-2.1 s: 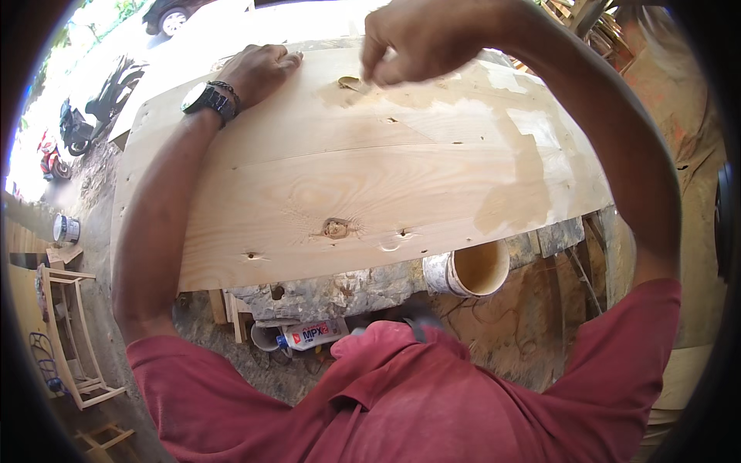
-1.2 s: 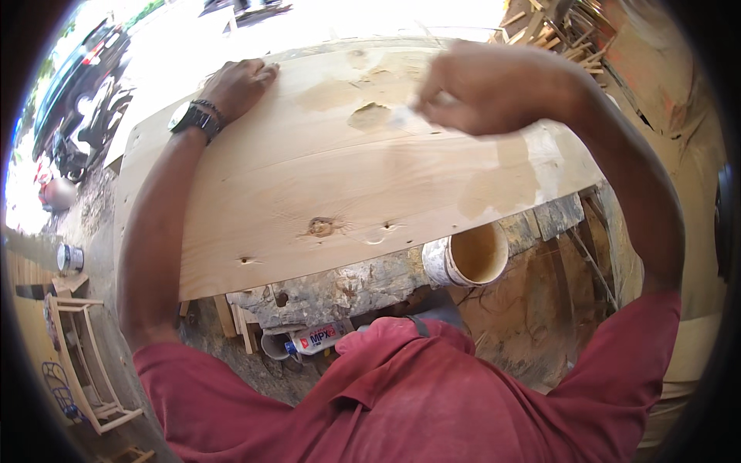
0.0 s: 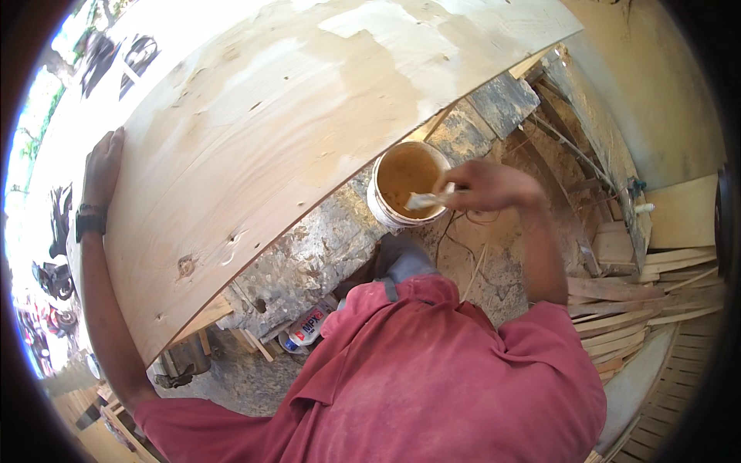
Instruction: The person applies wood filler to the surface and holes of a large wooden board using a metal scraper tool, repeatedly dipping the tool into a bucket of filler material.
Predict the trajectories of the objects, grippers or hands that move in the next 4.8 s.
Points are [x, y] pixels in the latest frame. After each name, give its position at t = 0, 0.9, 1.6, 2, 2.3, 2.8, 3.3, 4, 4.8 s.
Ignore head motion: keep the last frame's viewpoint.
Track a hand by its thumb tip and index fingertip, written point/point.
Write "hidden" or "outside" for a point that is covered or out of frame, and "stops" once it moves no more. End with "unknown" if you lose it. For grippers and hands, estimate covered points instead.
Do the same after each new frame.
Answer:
metal scraper: [435, 198] [439, 186] [262, 130] [219, 130] [196, 130] [177, 136] [232, 106] [283, 108] [252, 73]
right hand: [450, 204]/[445, 199] [447, 184]/[435, 183] [295, 126]/[264, 115] [232, 130]/[226, 123] [211, 127]/[209, 122] [195, 133]/[195, 128] [247, 102]/[246, 96] [293, 123]/[291, 107] [260, 80]/[268, 71]

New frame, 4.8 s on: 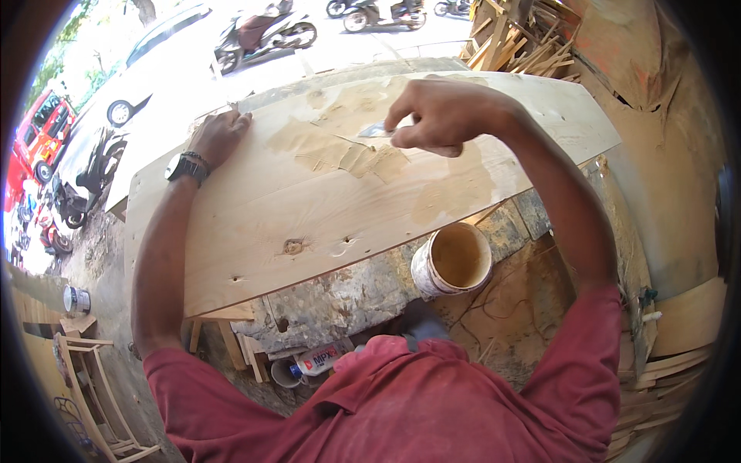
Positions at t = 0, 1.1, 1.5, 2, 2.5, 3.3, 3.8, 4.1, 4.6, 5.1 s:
metal scraper: [394, 132] [440, 144] [436, 142] [537, 193] [533, 232] [554, 218] [540, 199] [518, 187] [363, 173] [342, 142]
right hand: [403, 141]/[400, 135] [443, 147]/[438, 140] [437, 148]/[437, 143] [537, 201]/[528, 177] [528, 240]/[527, 219] [560, 210]/[554, 205] [542, 190]/[536, 180] [524, 181]/[510, 170] [371, 192]/[364, 175] [356, 146]/[353, 139]

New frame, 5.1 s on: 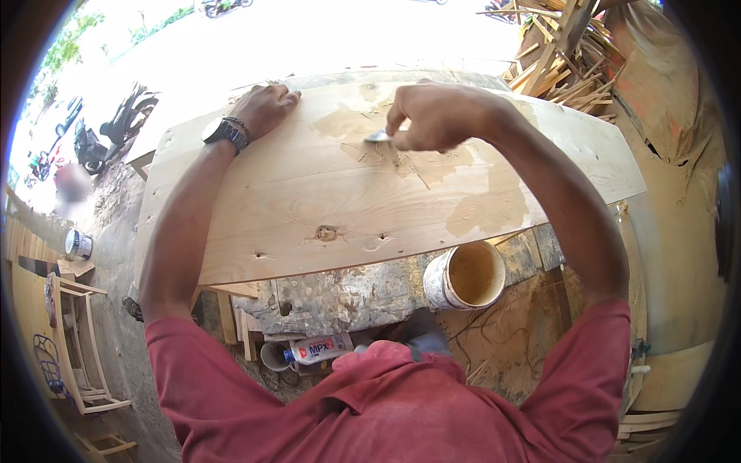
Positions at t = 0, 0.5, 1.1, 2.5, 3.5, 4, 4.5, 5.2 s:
metal scraper: [393, 138] [383, 101] [453, 187] [336, 181] [310, 204] [283, 161] [325, 143] [313, 176]
left hand: [296, 93]/[283, 104] [302, 90]/[288, 100] [296, 93]/[283, 103] [289, 89]/[278, 93] [197, 107]/[185, 113] stops
right hand: [407, 145]/[403, 138] [388, 97]/[391, 99] [465, 175]/[472, 173] [342, 190]/[350, 184] [319, 208]/[318, 190] [294, 161]/[298, 159] [337, 152]/[334, 142] [328, 176]/[331, 169]

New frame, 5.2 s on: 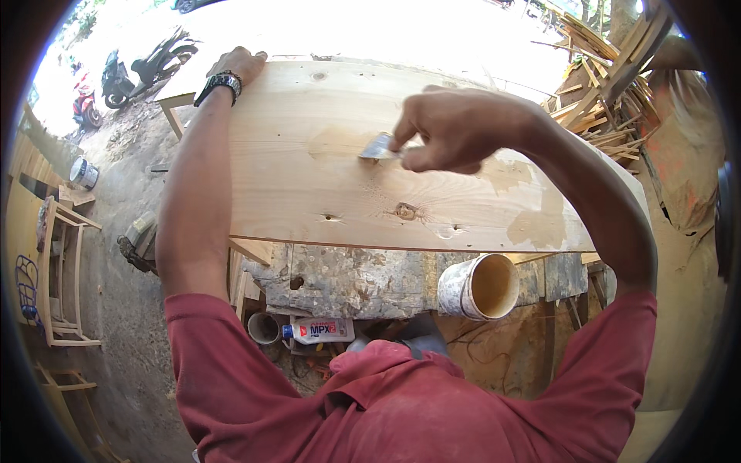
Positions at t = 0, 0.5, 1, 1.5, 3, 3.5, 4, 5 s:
metal scraper: [397, 152] [460, 181] [444, 138] [503, 236] [530, 269] [524, 248] [500, 249] [467, 287]
left hand: [262, 55]/[246, 61] [262, 54]/[246, 62] [260, 53]/[244, 60] [261, 55]/[246, 60] [251, 57]/[237, 69] [249, 55]/[233, 66] stops
right hand: [418, 156]/[412, 151] [469, 195]/[463, 181] [454, 138]/[464, 155] [522, 255]/[508, 227] [543, 272]/[532, 265] [539, 268]/[531, 260] [491, 267]/[499, 231] [479, 283]/[469, 280]

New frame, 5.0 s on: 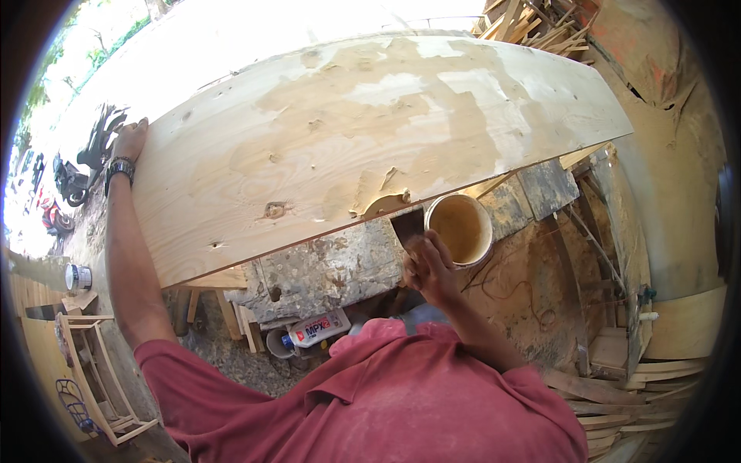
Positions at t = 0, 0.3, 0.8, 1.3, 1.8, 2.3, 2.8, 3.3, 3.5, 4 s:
metal scraper: [416, 245] [391, 240] [449, 197] [391, 219] [381, 204] [348, 213] [336, 211] [328, 218] [309, 208] [291, 195]
right hand: [428, 237]/[415, 238] [404, 247]/[406, 239] [470, 192]/[467, 190] [411, 244]/[385, 215] [411, 214]/[396, 202] [379, 218]/[371, 208] [356, 216]/[343, 212] [350, 217]/[346, 218] [340, 216]/[340, 216] [307, 196]/[303, 187]

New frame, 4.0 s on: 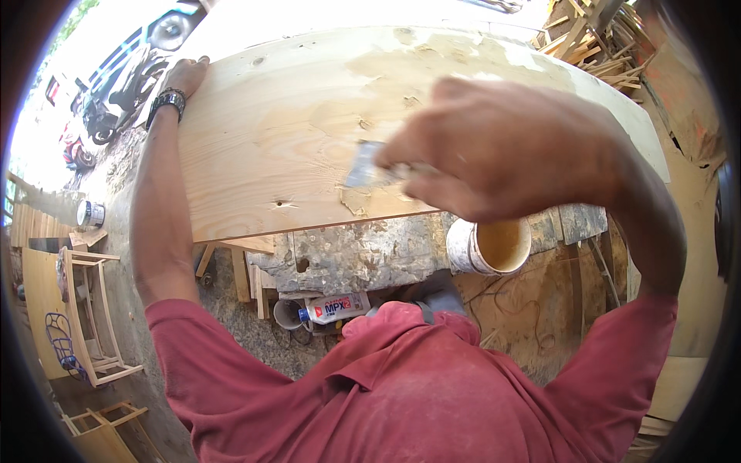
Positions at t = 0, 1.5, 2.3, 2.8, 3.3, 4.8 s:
metal scraper: [394, 169] [484, 257] [556, 254] [389, 186] [408, 194] [327, 147]
left hand: [207, 59]/[197, 68] [173, 73]/[177, 61] [197, 70]/[195, 69] [210, 55]/[200, 71] stops
right hand: [418, 176]/[404, 164] [482, 250]/[484, 249] [565, 273]/[551, 251] [425, 210]/[400, 190] [422, 193]/[431, 199] [352, 156]/[358, 142]

